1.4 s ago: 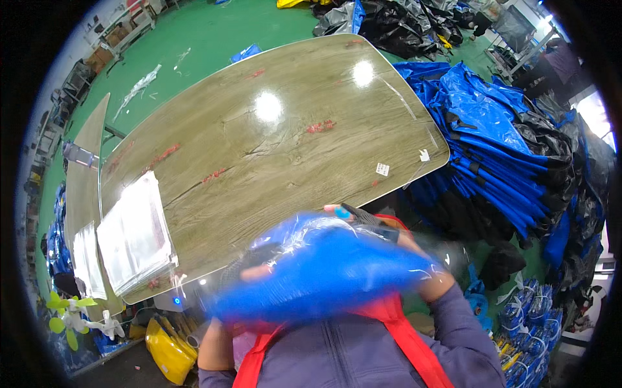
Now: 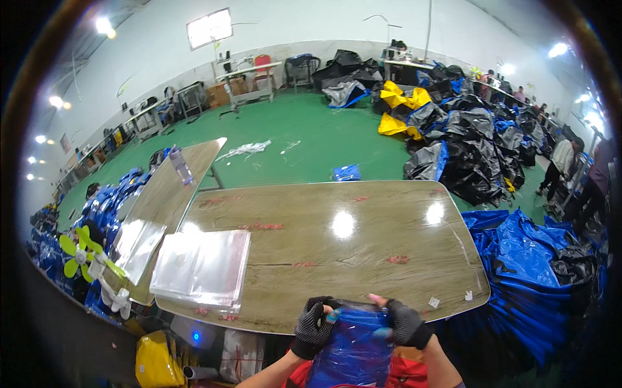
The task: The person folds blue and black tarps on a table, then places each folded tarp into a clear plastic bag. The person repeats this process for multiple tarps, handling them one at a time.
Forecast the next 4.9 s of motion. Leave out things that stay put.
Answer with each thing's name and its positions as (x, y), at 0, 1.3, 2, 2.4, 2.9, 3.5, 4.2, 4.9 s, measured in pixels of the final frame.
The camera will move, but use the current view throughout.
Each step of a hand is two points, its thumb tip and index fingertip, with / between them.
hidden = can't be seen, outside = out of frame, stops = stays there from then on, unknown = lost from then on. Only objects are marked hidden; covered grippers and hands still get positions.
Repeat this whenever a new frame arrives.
folded blue and black tarp in clear bag: (352, 347) (409, 364) (411, 366) (390, 320) (380, 295) (381, 294) (382, 298) (347, 331)
left hand: (337, 313)/(329, 309) (336, 305)/(337, 281) (350, 285)/(350, 265) (324, 291)/(340, 289) (332, 303)/(318, 269) (311, 291)/(310, 277) (315, 249)/(312, 233) (315, 266)/(326, 263)
right hand: (370, 332)/(374, 296) (378, 319)/(380, 313) (372, 344)/(368, 296) (421, 297)/(409, 257) (381, 294)/(396, 270) (430, 265)/(430, 249) (433, 215)/(431, 209) (325, 267)/(329, 264)

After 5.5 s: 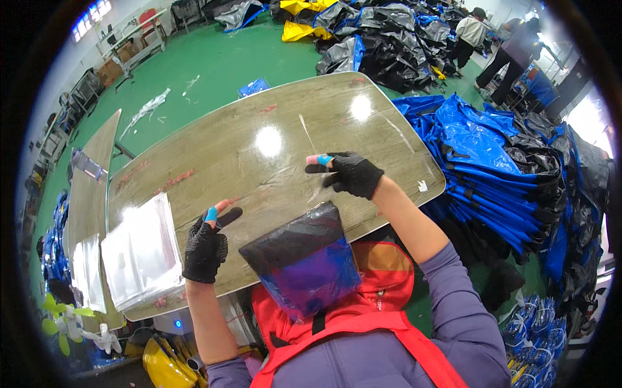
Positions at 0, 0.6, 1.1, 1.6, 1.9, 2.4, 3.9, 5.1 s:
folded blue and black tarp in clear bag: (303, 260) (342, 276) (289, 96) (292, 80) (294, 70) stops
blue and black tarp with straps: (486, 138) (486, 138) (487, 146) (397, 166) (316, 210) (281, 229) (273, 225) (288, 179)
thin clear adhesive backing strip: (307, 134) (332, 164) (332, 164) hidden hidden hidden hidden hidden
left hand: (215, 214)/(230, 210) (250, 247)/(229, 223) (223, 149)/(236, 143) (258, 148)/(287, 149) (207, 220)/(208, 209) (187, 246)/(166, 240) (265, 221)/(253, 197) (210, 128)/(182, 108)
right hand: (328, 163)/(314, 164) (312, 253)/(296, 231) (422, 134)/(432, 130) (332, 289)/(324, 269) (315, 267)/(293, 246) (338, 166)/(340, 154) (339, 192)/(343, 181) (331, 136)/(339, 112)

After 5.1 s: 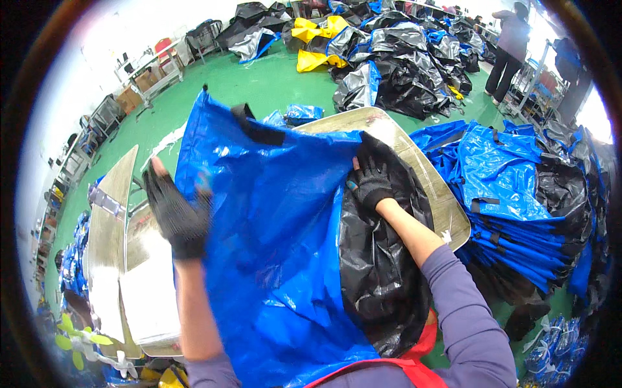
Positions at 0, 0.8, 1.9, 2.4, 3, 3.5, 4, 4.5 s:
blue and black tarp with straps: (301, 242) (320, 250) (325, 250) (319, 257) (301, 269) (311, 251) (314, 274) (331, 279)
left hand: (215, 192)/(185, 169) (292, 224)/(284, 200) (339, 261)/(329, 219) (334, 291)/(324, 262) (333, 375)/(339, 356) (345, 243)/(344, 210) (168, 232)/(163, 223) (261, 247)/(260, 223)
right hand: (349, 183)/(356, 156) (380, 177)/(385, 171) (441, 217)/(448, 216) (380, 217)/(385, 189) (357, 209)/(368, 181) (345, 136)/(349, 128) (365, 236)/(363, 229) (369, 205)/(365, 176)

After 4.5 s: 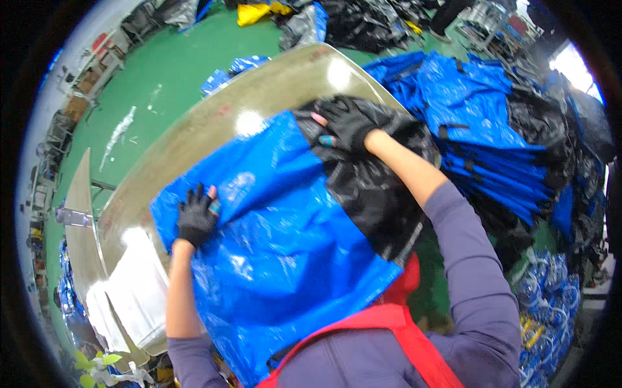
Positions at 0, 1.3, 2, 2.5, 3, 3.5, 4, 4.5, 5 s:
blue and black tarp with straps: (296, 228) (277, 218) (289, 212) (303, 221) (292, 225) (298, 223) (315, 215) (289, 229) (282, 228)
left hand: (219, 210)/(214, 186) (201, 305)/(198, 307) (240, 222)/(229, 198) (304, 226)/(316, 201) (256, 294)/(253, 257) (224, 265)/(195, 245) (363, 204)/(334, 166) (378, 198)/(362, 165) (292, 228)/(281, 199)
right hand: (323, 142)/(315, 112) (343, 157)/(357, 158) (343, 154)/(342, 126) (373, 243)/(362, 231) (316, 162)/(327, 150) (321, 162)/(336, 148) (391, 151)/(387, 133) (369, 197)/(367, 168) (294, 245)/(287, 198)

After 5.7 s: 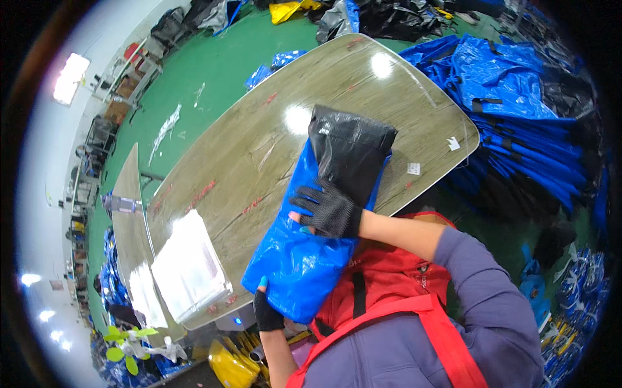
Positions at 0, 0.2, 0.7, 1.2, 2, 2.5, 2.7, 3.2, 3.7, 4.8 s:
blue and black tarp with straps: (321, 213) (319, 207) (345, 171) (343, 178) (338, 159) (350, 168) (352, 170) (340, 192) (323, 268) (337, 253)
clear plastic bag: hidden hidden hidden hidden hidden (189, 270) (194, 267) (242, 213) (246, 203) (277, 174)
left hand: (257, 279)/(262, 268) (252, 249)/(268, 221) (373, 173)/(356, 138) (305, 200)/(289, 187) (317, 203)/(310, 187) (203, 255)/(201, 256) (205, 256)/(203, 254) (278, 219)/(275, 220) (279, 250)/(275, 247) (301, 225)/(291, 222)
right hand: (314, 232)/(299, 215) (345, 238)/(332, 228) (369, 221)/(356, 209) (364, 151)/(351, 130) (378, 169)/(376, 151) (386, 159)/(381, 154) (388, 158)/(381, 156) (386, 174)/(375, 159) (338, 194)/(343, 201) (339, 196)/(345, 192)

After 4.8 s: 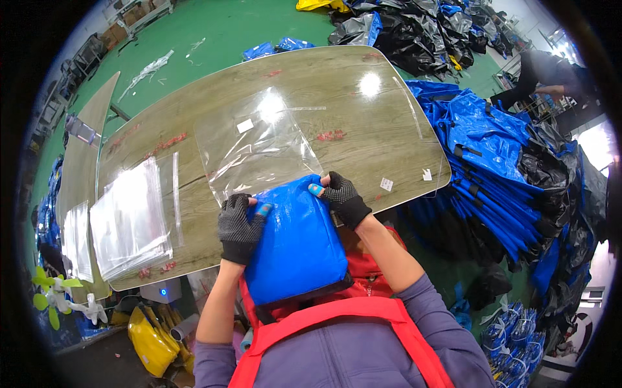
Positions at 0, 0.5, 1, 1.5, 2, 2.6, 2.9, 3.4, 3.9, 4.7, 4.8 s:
blue and black tarp with straps: (294, 242) (301, 243) (300, 239) (303, 242) (301, 244) (297, 253) (305, 250) (293, 253) (302, 243) (318, 248) (321, 250)
clear plastic bag: (258, 145) (256, 152) (259, 148) (266, 148) (282, 148) (280, 175) (279, 166) (274, 159) (291, 168) (286, 180) (279, 172)
left hand: (265, 205)/(255, 198) (275, 204)/(273, 196) (287, 197)/(290, 183) (300, 205)/(300, 191) (301, 216)/(301, 208) (261, 246)/(256, 232) (258, 247)/(257, 249) (244, 218)/(247, 212) (260, 221)/(257, 213) (278, 256)/(275, 228) (292, 281)/(293, 245)
right hand: (311, 187)/(316, 186) (315, 184)/(323, 180) (330, 180)/(329, 174) (340, 183)/(338, 178) (345, 214)/(344, 206) (328, 241)/(323, 235) (342, 231)/(350, 241) (350, 211)/(349, 209) (357, 206)/(355, 200) (375, 239)/(363, 220) (378, 218)/(363, 207)

